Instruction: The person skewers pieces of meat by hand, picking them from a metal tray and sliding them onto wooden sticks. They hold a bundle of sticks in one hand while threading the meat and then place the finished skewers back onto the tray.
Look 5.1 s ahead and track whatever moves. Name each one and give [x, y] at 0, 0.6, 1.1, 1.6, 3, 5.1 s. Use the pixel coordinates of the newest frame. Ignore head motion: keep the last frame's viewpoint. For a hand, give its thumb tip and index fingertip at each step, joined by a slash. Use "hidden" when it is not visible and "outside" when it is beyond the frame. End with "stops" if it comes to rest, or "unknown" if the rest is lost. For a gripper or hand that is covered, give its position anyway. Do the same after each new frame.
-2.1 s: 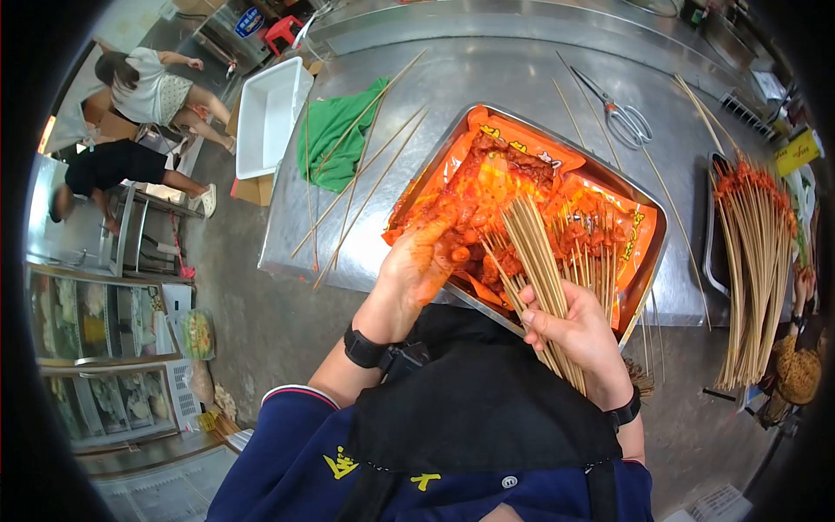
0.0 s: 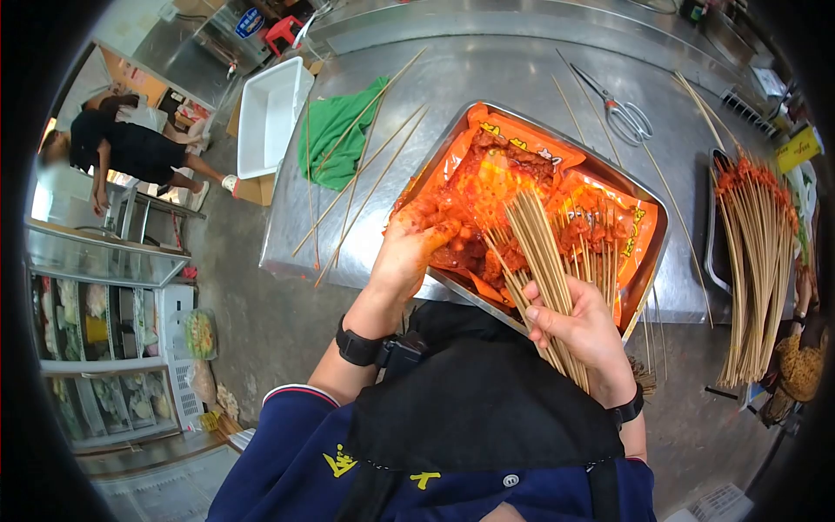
bundle of wooden skewers: [551, 278] [550, 278] [546, 279] [547, 279] [578, 268] [551, 272]
marinated meat piece: [446, 222] [450, 212] [458, 223] [462, 233] [515, 246] hidden
marinated meat piece: hidden hidden hidden hidden [464, 235] [458, 215]
left hand: [453, 220]/[460, 201] [453, 214]/[464, 205] [457, 223]/[468, 214] [455, 229]/[468, 221] [459, 244]/[457, 222] [448, 216]/[460, 206]
right hand: [531, 310]/[528, 295] [531, 310]/[528, 295] [527, 315]/[524, 300] [527, 313]/[525, 298] [572, 293]/[557, 274] [530, 306]/[527, 289]

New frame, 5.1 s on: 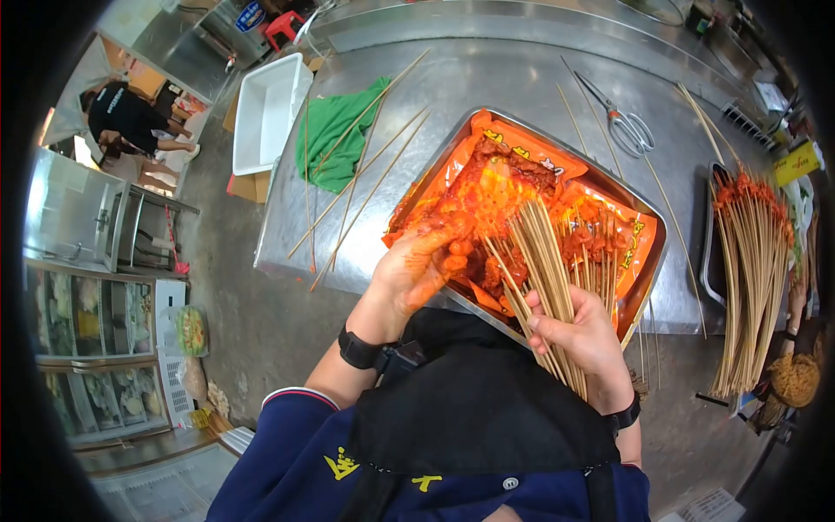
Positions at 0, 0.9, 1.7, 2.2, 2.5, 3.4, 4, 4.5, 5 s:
bundle of wooden skewers: [553, 286] hidden [550, 286] [550, 286] [552, 287] [559, 285] [589, 282] [577, 281] [558, 285]
marinated meat piece: [462, 226] [485, 248] [476, 235] [484, 245] [485, 239] [514, 268] [517, 259] hidden hidden
single wooden skewer: [522, 301] hidden [524, 310] [527, 310] [529, 310] [541, 327] hidden hidden hidden
left hand: [451, 226]/[463, 216] [471, 245]/[486, 240] [462, 230]/[474, 224] [474, 238]/[484, 231] [474, 238]/[483, 230] [510, 272]/[515, 269] [459, 266]/[452, 249] [423, 252]/[426, 241] [441, 251]/[435, 227]

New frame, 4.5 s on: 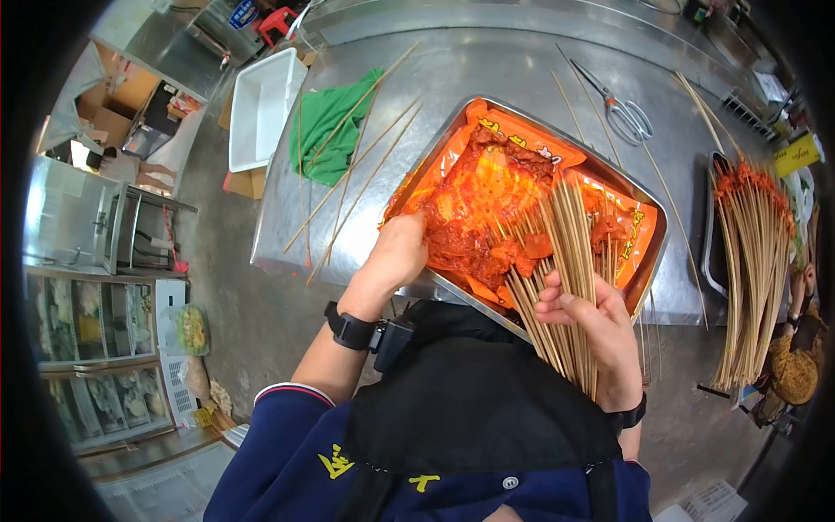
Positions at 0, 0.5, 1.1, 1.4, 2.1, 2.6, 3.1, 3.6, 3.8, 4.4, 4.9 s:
bundle of wooden skewers: [577, 271] [556, 276] [546, 281] [545, 282] [543, 282] [546, 282] [556, 274] [575, 272] [573, 272] [548, 281] [547, 281]
marinated meat piece: hidden [433, 220] [447, 214] [442, 214] [453, 221] [496, 269] [512, 256] [523, 252] [523, 252] hidden hidden
single wooden skewer: hidden hidden [514, 296] [514, 296] [514, 302] [531, 328] [538, 319] hidden hidden hidden hidden
marinated meat piece: hidden hidden hidden hidden hidden hidden hidden hidden [459, 242] [445, 205] [452, 216]
left hand: [419, 244]/[421, 232] [437, 242]/[431, 218] [447, 224]/[455, 202] [440, 221]/[449, 202] [446, 224]/[456, 204] [493, 264]/[498, 267] [498, 247]/[502, 243] [444, 262]/[435, 247] [448, 257]/[446, 244] [435, 215]/[446, 196] [445, 215]/[455, 199]
right hand: [568, 294]/[551, 278] [544, 302]/[531, 287] [523, 319]/[520, 294] [522, 319]/[520, 297] [521, 321]/[516, 299] [524, 316]/[522, 296] [547, 302]/[533, 288] [561, 297]/[546, 278] [558, 298]/[544, 281] [525, 319]/[523, 297] [523, 320]/[521, 300]

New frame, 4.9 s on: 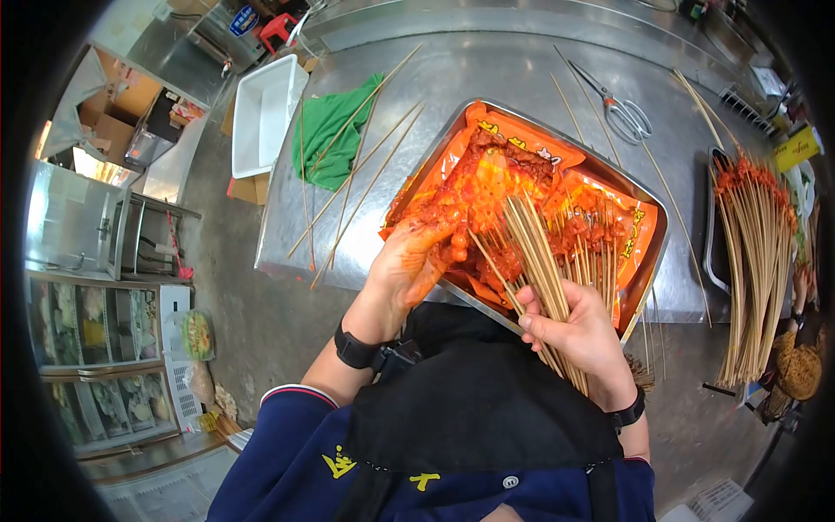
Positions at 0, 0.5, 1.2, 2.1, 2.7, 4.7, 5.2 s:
bundle of wooden skewers: [547, 281] [546, 280] [546, 281] [590, 270] [575, 270] [551, 279] [550, 280]
marinated meat piece: [451, 218] [464, 236] [491, 258] [508, 261] [508, 261] hidden hidden
single wooden skewer: [514, 299] [520, 305] [526, 315] hidden hidden hidden hidden
marinated meat piece: hidden hidden hidden hidden [452, 239] [455, 216] [462, 224]
left hand: [445, 217]/[455, 201] [454, 230]/[467, 220] [477, 247]/[487, 240] [439, 237]/[438, 223] [449, 258]/[444, 242] [445, 218]/[460, 196] [454, 220]/[463, 201]
right hand: [524, 320]/[521, 300] [524, 319]/[522, 301] [525, 318]/[522, 298] [576, 298]/[560, 276] [552, 307]/[554, 280] [530, 313]/[525, 298] [530, 312]/[525, 297]

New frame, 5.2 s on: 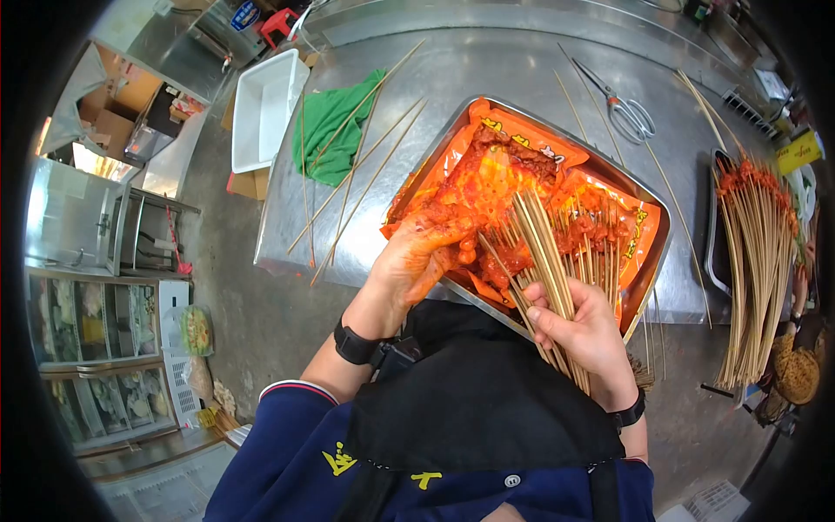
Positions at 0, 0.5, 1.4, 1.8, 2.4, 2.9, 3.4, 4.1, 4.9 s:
bundle of wooden skewers: [553, 279] [552, 278] [591, 269] [580, 270] [528, 284] [544, 280] [549, 281] [547, 284] [568, 273]
marinated meat piece: [466, 222] [505, 262] [512, 258] hidden hidden hidden hidden hidden hidden
single wooden skewer: [521, 299] [534, 322] hidden hidden hidden hidden hidden hidden hidden
marinated meat piece: hidden hidden hidden [455, 235] [463, 218] [459, 207] [452, 210] [463, 219] [516, 262]
single wooden skewer: hidden hidden hidden hidden hidden hidden hidden [521, 298] [545, 321]
left hand: [457, 218]/[466, 198] [492, 259]/[508, 252] [465, 264]/[462, 244] [451, 250]/[442, 236] [442, 218]/[457, 194] [460, 219]/[464, 192] [451, 219]/[460, 195] [450, 221]/[462, 197] [509, 262]/[518, 259]
right hand: [533, 312]/[528, 296] [532, 311]/[528, 296] [579, 299]/[563, 270] [568, 295]/[565, 271] [523, 317]/[515, 293] [537, 309]/[526, 285] [542, 310]/[529, 282] [530, 315]/[528, 301] [545, 304]/[546, 292]

